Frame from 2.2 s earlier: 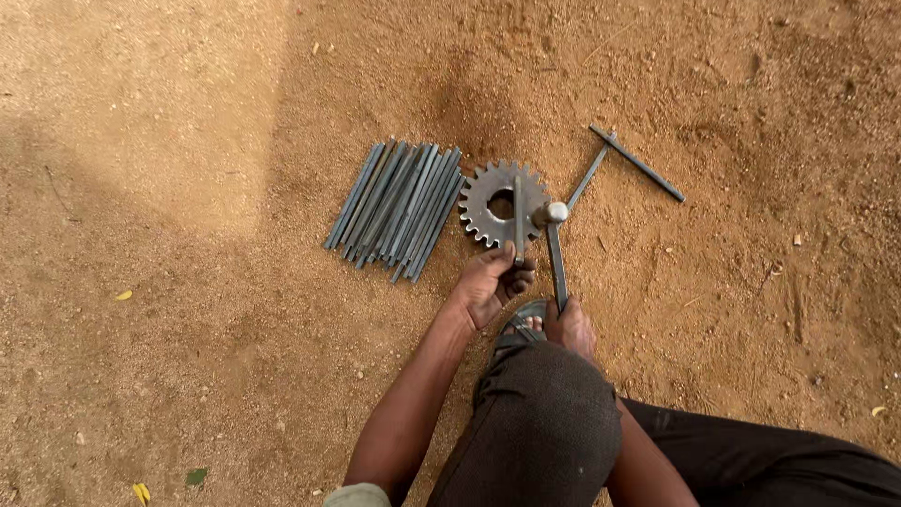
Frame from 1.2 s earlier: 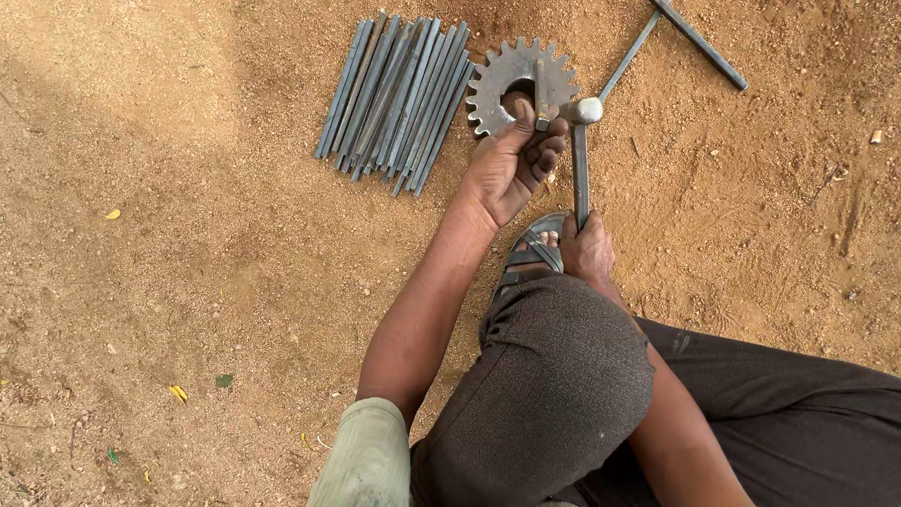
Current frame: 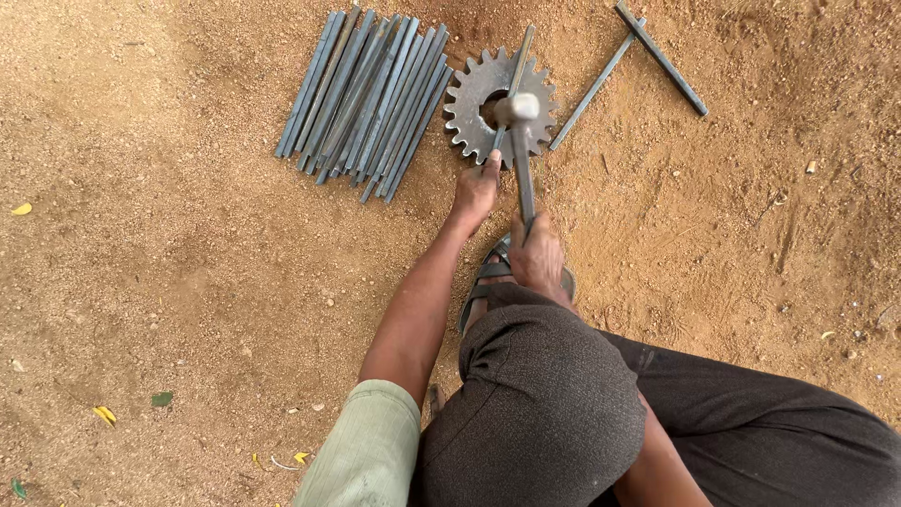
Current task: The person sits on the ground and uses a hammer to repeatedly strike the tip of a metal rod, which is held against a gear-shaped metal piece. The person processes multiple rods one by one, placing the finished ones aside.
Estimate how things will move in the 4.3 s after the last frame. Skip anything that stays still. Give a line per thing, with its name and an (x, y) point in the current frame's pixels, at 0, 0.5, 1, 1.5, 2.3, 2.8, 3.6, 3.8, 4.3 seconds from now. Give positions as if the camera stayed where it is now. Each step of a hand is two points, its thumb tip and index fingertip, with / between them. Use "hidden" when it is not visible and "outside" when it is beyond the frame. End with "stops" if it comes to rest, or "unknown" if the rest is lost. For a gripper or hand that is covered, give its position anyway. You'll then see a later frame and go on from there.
steel hammer: (521, 145) (534, 123) (557, 134) (547, 137) (552, 142) (552, 149) (548, 162) (550, 116) (546, 147)
grey metal rod: (510, 93) (507, 104) (498, 119) (518, 87) (522, 81) (516, 83) (512, 80) (587, 68) (611, 79)
left hand: (492, 154)/(492, 189) (489, 170)/(492, 199) (476, 174)/(497, 189) (513, 111)/(535, 126) (509, 98)/(535, 119) (503, 106)/(541, 110) (526, 112)/(547, 115) (604, 158)/(589, 126) (404, 178)/(389, 166)
right hand: (522, 212)/(529, 221) (533, 192)/(540, 200) (543, 213)/(545, 222) (538, 208)/(544, 223) (540, 210)/(544, 223) (538, 213)/(543, 226) stops

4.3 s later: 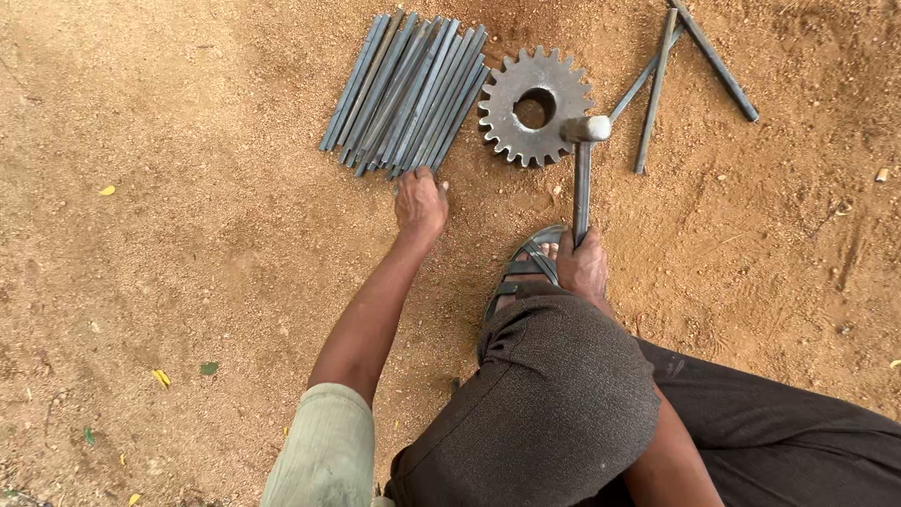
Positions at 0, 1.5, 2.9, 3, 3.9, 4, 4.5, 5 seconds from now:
steel hammer: (583, 162) (584, 155) (572, 163) (571, 161) (608, 108) (634, 130) (586, 150) (573, 155)
grey metal rod: hidden (543, 140) (541, 105) (543, 103) (540, 119) (542, 126) (536, 125) (556, 110)
left hand: (441, 189)/(427, 178) (537, 197)/(546, 192) (515, 171)/(527, 184) (515, 170)/(526, 190) (513, 185)/(515, 211) (509, 195)/(516, 212) (505, 194)/(515, 214) (541, 148)/(561, 156)
right hand: (571, 232)/(572, 240) (572, 228)/(577, 239) (557, 234)/(564, 250) (554, 233)/(560, 251) (567, 204)/(575, 210) (574, 201)/(580, 204) (573, 217)/(577, 232) (564, 227)/(570, 240)

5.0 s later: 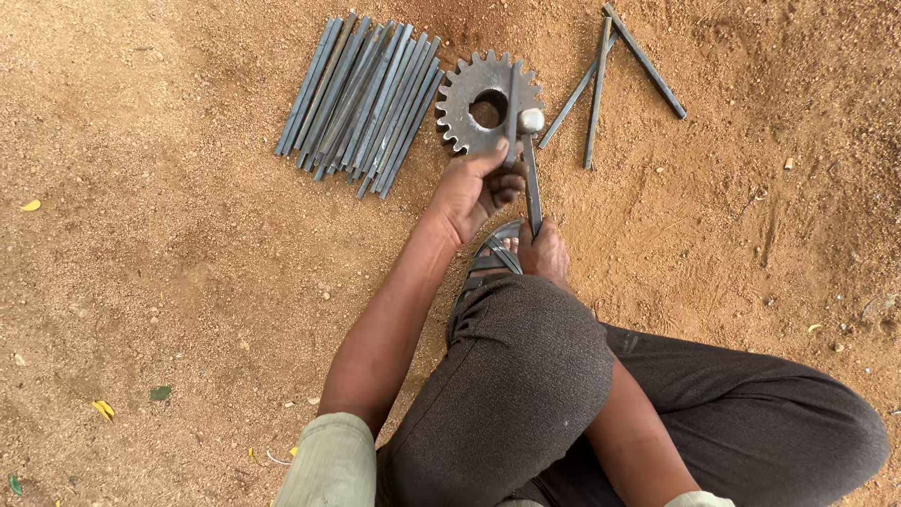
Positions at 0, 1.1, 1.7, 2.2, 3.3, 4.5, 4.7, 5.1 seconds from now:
steel hammer: (529, 155) (534, 175) (531, 180) (527, 127) (530, 168) (537, 140) (533, 141) (532, 154)
grey metal rod: (512, 113) (517, 99) (516, 105) (541, 84) (578, 73) stops
grey metal rod: hidden hidden hidden hidden hidden (509, 129) (518, 104) (527, 95)
left hand: (504, 145)/(522, 152) (499, 109)/(524, 129) (500, 116)/(521, 140) (585, 150)/(568, 148) (349, 168)/(341, 153) (492, 184)/(509, 181) (507, 138)/(525, 142) (521, 114)/(536, 127)

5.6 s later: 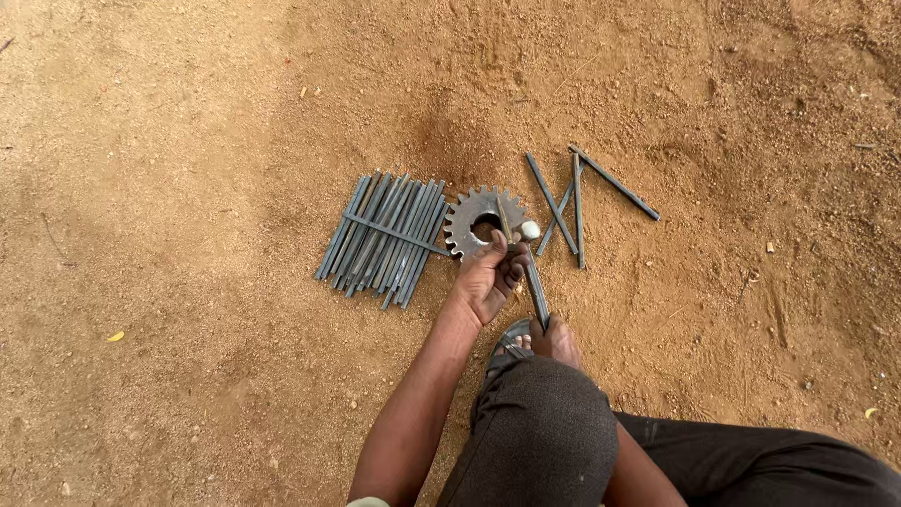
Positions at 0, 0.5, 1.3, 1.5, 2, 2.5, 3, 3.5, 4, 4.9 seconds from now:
steel hammer: (531, 268) (528, 262) (525, 261) (525, 262) (521, 259) (531, 265) (529, 231) (531, 263) (527, 275) (518, 263)
grey metal rod: (504, 221) (499, 221) (492, 220) (492, 220) (491, 226) (490, 231) (491, 238) (488, 251) (487, 227) (487, 236)
left hand: (501, 235)/(517, 240) (490, 237)/(510, 239) (483, 235)/(502, 235) (482, 234)/(501, 234) (480, 281)/(482, 279) (478, 281)/(484, 301) (475, 290)/(483, 306) (475, 288)/(494, 290) (474, 238)/(504, 236) (480, 286)/(486, 297)
right hand: (536, 319)/(540, 331) (533, 318)/(539, 331) (530, 318)/(537, 328) (531, 319)/(537, 329) (528, 323)/(533, 333) (513, 311)/(523, 315) (518, 288)/(526, 295) (532, 321)/(537, 331) (531, 325)/(538, 335) (519, 326)/(528, 341)

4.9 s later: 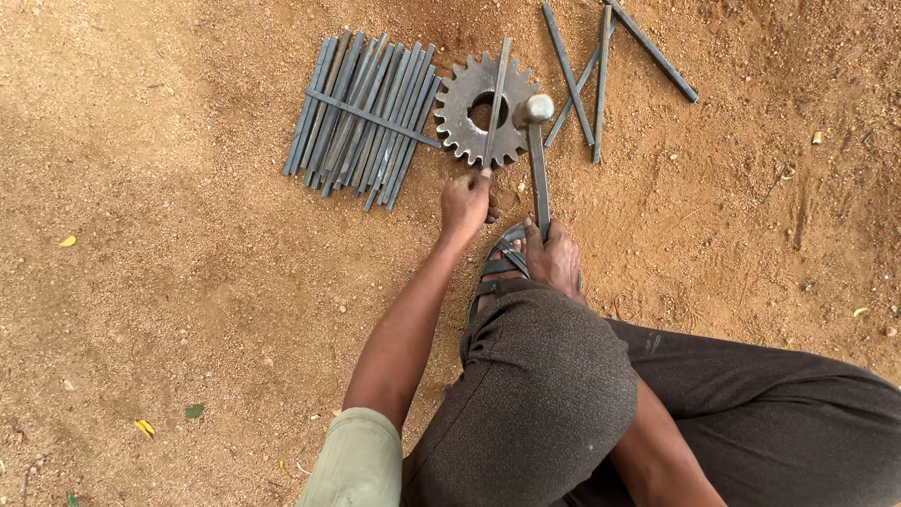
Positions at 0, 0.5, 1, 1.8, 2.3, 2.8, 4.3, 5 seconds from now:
steel hammer: (536, 145) (505, 121) (539, 126) (536, 162) (526, 130) (522, 167) (561, 156) (550, 143)
grey metal rod: (497, 106) (487, 112) (488, 141) (524, 105) (590, 86) (677, 72) stops
grey metal rod: (373, 118) (373, 118) (373, 118) (373, 118) (373, 118) (356, 123) (526, 152) (505, 121)
left hand: (487, 174)/(493, 187) (482, 176)/(487, 196) (479, 207)/(484, 226) (498, 113)/(528, 116) (586, 159)/(574, 135) (424, 137)/(418, 156) (516, 149)/(537, 153) (495, 123)/(519, 130)
right hand: (530, 223)/(537, 239) (513, 198)/(525, 213) (532, 210)/(539, 221) (537, 223)/(544, 236) (529, 227)/(537, 238) (526, 235)/(537, 242) (547, 240)/(554, 252) (546, 230)/(556, 240)

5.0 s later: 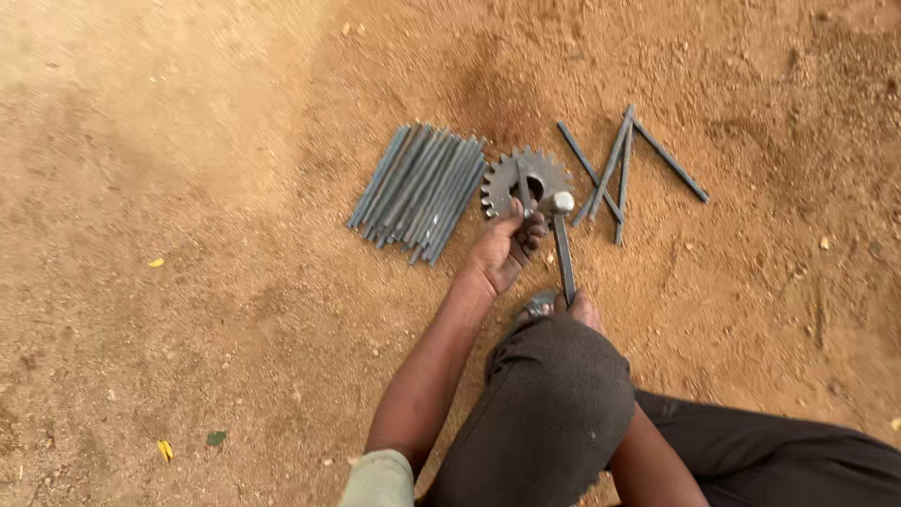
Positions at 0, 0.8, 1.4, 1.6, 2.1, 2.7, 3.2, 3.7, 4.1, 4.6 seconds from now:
left hand: (517, 204)/(535, 212) (514, 194)/(536, 203) (516, 188)/(535, 195) (516, 185)/(534, 194) (517, 186)/(535, 194) (515, 186)/(535, 196) (515, 190)/(534, 201) (512, 199)/(530, 204) (503, 190)/(522, 197) (498, 186)/(519, 194)
right hand: (557, 301)/(566, 312) (560, 297)/(563, 304) (562, 299)/(565, 307) (562, 300)/(565, 308) (561, 297)/(564, 306) (559, 303)/(563, 312) (557, 300)/(560, 310) (548, 297)/(552, 305) (550, 290)/(551, 299) (545, 291)/(550, 298)

